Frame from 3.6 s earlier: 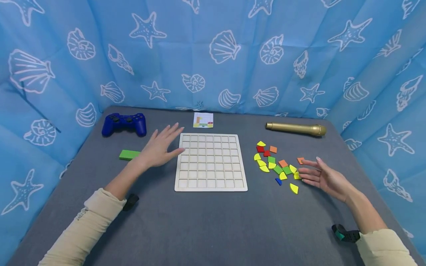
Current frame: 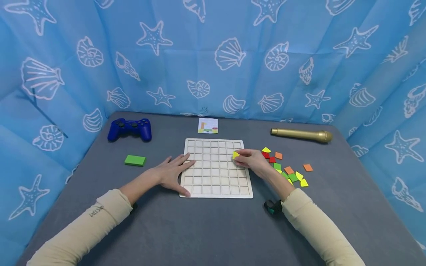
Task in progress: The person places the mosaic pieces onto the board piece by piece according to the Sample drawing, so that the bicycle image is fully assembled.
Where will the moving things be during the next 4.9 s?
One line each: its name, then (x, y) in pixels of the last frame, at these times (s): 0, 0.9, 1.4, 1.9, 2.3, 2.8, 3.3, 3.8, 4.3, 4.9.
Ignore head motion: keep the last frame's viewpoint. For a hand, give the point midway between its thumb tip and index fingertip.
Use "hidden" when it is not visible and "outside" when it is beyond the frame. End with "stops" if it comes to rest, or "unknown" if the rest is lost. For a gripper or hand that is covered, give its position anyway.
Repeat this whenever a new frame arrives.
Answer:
yellow quarter-circle mosaic piece: (236, 155) (217, 151) (212, 153) (208, 154) stops
right hand: (239, 155) (221, 151) (215, 151) (212, 154) (211, 154) (210, 151) (212, 149) (219, 147) (245, 141) (276, 137)

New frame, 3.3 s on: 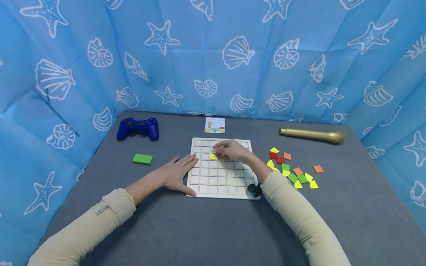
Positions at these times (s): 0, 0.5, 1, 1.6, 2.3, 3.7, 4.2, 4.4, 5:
orange square mosaic piece: (288, 156) (288, 156) (288, 156) (288, 156) (288, 156) (287, 156) (289, 155) (289, 154) (279, 150)
right hand: (218, 148) (226, 147) (253, 142) (285, 138) (298, 140) (289, 154) (291, 153) (293, 151) (283, 149)

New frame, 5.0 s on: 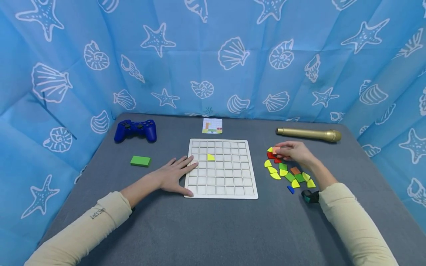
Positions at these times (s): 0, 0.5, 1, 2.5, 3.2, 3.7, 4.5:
orange square mosaic piece: (276, 150) (263, 150) (245, 150) (206, 156) stops
right hand: (280, 148) (268, 148) (250, 148) (210, 153) (209, 151) (210, 149) (249, 142)

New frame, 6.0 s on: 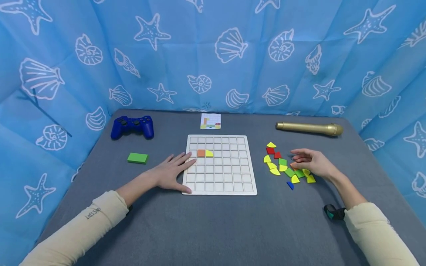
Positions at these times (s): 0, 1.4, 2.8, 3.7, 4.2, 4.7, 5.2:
orange square mosaic piece: (294, 167) (294, 158) (237, 156) (207, 158) (203, 160) stops
right hand: (296, 159) (297, 156) (242, 154) (211, 157) stops

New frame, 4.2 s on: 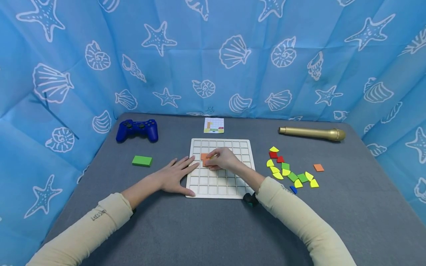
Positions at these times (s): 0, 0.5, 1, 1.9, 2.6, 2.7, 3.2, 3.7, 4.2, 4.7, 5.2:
orange square mosaic piece: (319, 168) (319, 168) (319, 168) (319, 168) (319, 168) (319, 168) (319, 168) (318, 171) (319, 170) (318, 162) (299, 159)
right hand: (210, 161) (210, 162) (211, 159) (268, 147) (308, 143) (312, 145) (322, 152) (320, 165) (319, 166) (321, 159) (302, 156)

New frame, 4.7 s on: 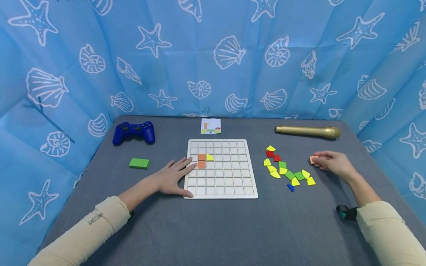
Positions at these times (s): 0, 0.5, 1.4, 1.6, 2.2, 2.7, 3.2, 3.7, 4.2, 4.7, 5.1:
orange square mosaic piece: (313, 160) (294, 157) (251, 163) (238, 166) (214, 170) (207, 169) (205, 171) stops
right hand: (317, 156) (299, 155) (255, 162) (243, 163) (219, 168) (212, 168) stops

